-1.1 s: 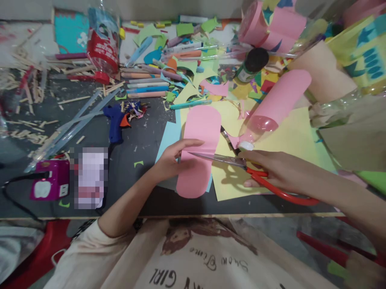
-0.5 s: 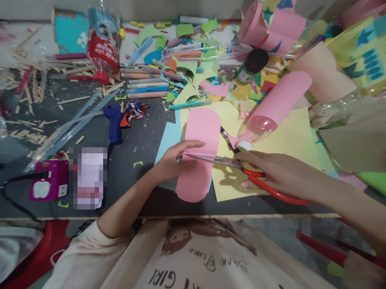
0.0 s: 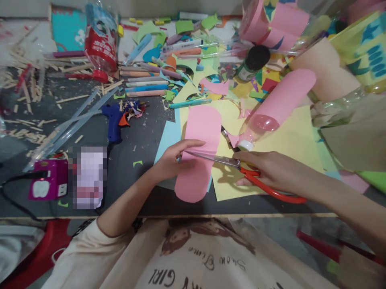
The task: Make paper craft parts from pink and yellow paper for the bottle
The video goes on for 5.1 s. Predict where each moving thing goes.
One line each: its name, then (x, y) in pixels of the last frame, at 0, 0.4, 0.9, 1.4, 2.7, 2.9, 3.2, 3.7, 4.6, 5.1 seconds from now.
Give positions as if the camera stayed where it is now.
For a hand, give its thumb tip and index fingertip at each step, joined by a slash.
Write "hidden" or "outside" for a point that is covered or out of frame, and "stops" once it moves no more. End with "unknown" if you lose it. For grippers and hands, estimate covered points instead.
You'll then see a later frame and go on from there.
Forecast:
red and yellow handled scissors: (238, 164) (240, 162) (256, 149) (241, 162) (268, 142) stops
rounded pink paper piece: (203, 129) (196, 123) (179, 115) (174, 117) (204, 126) (193, 136) (187, 131) (171, 124) (161, 126) (161, 126)
rounded pink paper piece: (193, 180) (189, 174) (188, 159) (185, 158) (184, 160) (172, 151) (162, 140) (160, 141) (169, 153) (169, 153)
large yellow paper sheet: (268, 146) (268, 146) (268, 146) (268, 146) (268, 146) (268, 146) (268, 146) (268, 146) (274, 154) (280, 153)
plastic bottle wrapped in pink paper: (280, 104) (280, 104) (293, 86) (282, 79) stops
left hand: (198, 161)/(204, 145) (195, 153)/(198, 138) (182, 141)/(183, 127) (179, 139)/(180, 125) (181, 144)/(189, 133) (165, 136)/(174, 126) (189, 148)/(198, 136) (183, 144)/(190, 131) (200, 156)/(207, 148) (221, 165)/(226, 156)
right hand: (231, 180)/(231, 163) (234, 174)/(234, 160) (253, 155)/(251, 141) (245, 170)/(241, 163) (210, 138)/(205, 131) (203, 147)/(196, 144) (208, 144)/(203, 137) (210, 138)/(212, 123) (223, 136)/(223, 108) (225, 128)/(228, 105)

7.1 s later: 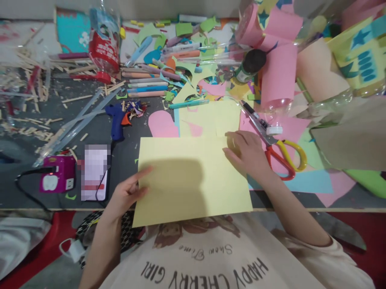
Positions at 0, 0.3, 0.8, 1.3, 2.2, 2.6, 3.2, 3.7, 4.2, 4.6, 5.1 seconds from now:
rounded pink paper piece: (162, 124) (162, 124) (162, 124) (162, 123) (184, 130) (181, 121) stops
rounded pink paper piece: (168, 151) (168, 151) (168, 151) (162, 149) (162, 138) (165, 145) stops
large yellow paper sheet: (193, 178) (211, 172) (217, 170) stops
black pen: (255, 116) (255, 116) (255, 116) (255, 116) (255, 116) (255, 116) (248, 108) (257, 111) (290, 115) (233, 163) (222, 154)
left hand: (149, 187)/(151, 170) (163, 184)/(167, 170) (154, 164)/(156, 156) (165, 148)/(164, 134) (175, 143)/(180, 136) (191, 165)/(193, 148) (187, 158)/(187, 140) (189, 160)/(191, 143) (188, 158)/(188, 140) (190, 160)/(191, 143) (190, 161)/(193, 143)
right hand: (227, 147)/(224, 137) (255, 141)/(248, 137) (198, 158)/(188, 156) (195, 160)/(186, 157) (202, 152)/(197, 158) (200, 155)/(192, 152) (242, 117)/(237, 109) (252, 112)/(248, 106) (299, 108)/(300, 93) (223, 160)/(220, 151) (205, 144)/(201, 143)

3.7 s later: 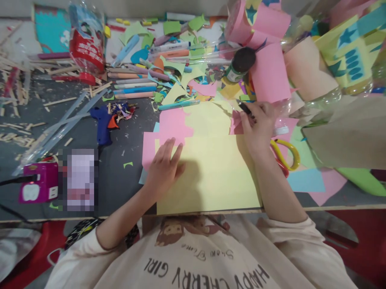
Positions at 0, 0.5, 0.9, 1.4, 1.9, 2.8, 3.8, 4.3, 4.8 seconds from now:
rounded pink paper piece: (154, 147) (153, 147) (153, 147) (153, 148) (153, 147) (153, 147) (153, 147) (153, 147) (154, 134)
black pen: (248, 112) (279, 117) (226, 165) (213, 158) (224, 145) (219, 147) (219, 146) (188, 118) (188, 113)
left hand: (182, 163)/(183, 145) (180, 161)/(180, 143) (182, 163)/(183, 145) (182, 164)/(184, 146) (182, 165)/(185, 146) (182, 165)/(186, 147) (181, 164)/(185, 148) (181, 164)/(184, 148) (171, 156)/(170, 139)
right hand: (243, 113)/(239, 107) (287, 109)/(288, 94) (216, 162)/(213, 153) (196, 148)/(193, 146) (195, 136)/(195, 136) (194, 145)/(195, 147) (194, 141)/(196, 144) (201, 128)/(203, 114) (199, 135)/(197, 139)

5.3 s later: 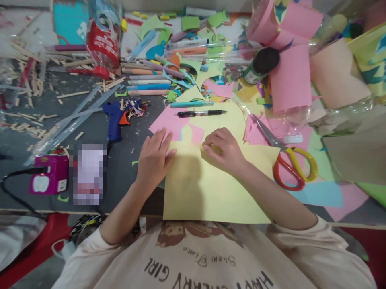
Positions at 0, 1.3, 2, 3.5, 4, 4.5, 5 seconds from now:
rounded pink paper piece: (174, 120) (169, 133) (171, 129) stops
rounded pink paper piece: (159, 128) (161, 144) (156, 152) stops
large yellow paper sheet: (220, 182) (219, 183) (216, 186) (223, 159) (222, 157) (217, 183) (207, 172)
left hand: (173, 149)/(172, 134) (174, 153)/(178, 142) (195, 150)/(197, 145) (205, 147)/(194, 151) (196, 151)/(192, 153) (182, 138)/(183, 136) (188, 134)/(192, 139)
right hand: (205, 145)/(206, 152) (207, 150)/(202, 155) (211, 142)/(201, 141) (217, 165)/(230, 125) (201, 172)/(204, 141) (218, 202)/(201, 187) (218, 156)/(205, 148)

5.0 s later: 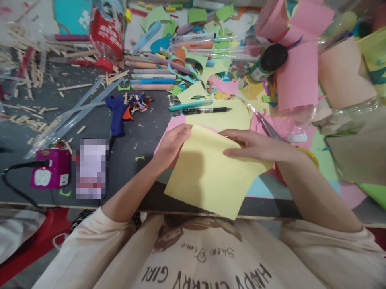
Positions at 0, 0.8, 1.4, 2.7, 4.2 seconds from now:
left hand: (193, 130)/(196, 135) (200, 137)/(190, 142) (198, 137)/(191, 143) (203, 141)/(191, 145) (198, 140)/(191, 141)
right hand: (222, 153)/(209, 144) (194, 130)/(199, 133) (195, 130)/(201, 132) (199, 128)/(200, 133) (198, 133)/(201, 137)

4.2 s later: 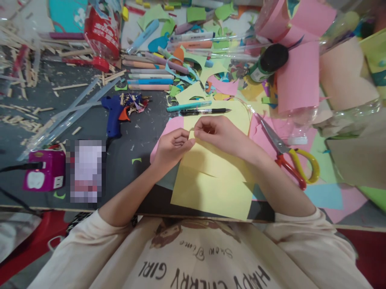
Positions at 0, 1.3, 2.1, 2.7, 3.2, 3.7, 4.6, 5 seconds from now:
large yellow paper sheet: (216, 172) (207, 158) (209, 157) (215, 116) (240, 129) (227, 118) (217, 117) (217, 128)
left hand: (196, 142)/(189, 143) (175, 121)/(173, 127) (178, 122)/(177, 128) (155, 113)/(164, 109) (195, 141)/(191, 117) (197, 140)/(191, 117) unknown
right hand: (196, 135)/(199, 139) (239, 120)/(245, 125) (256, 104)/(256, 109) (251, 111)/(253, 109) (277, 95)/(267, 88) (257, 88)/(255, 91) (215, 109)/(231, 121) (189, 137)/(196, 143)

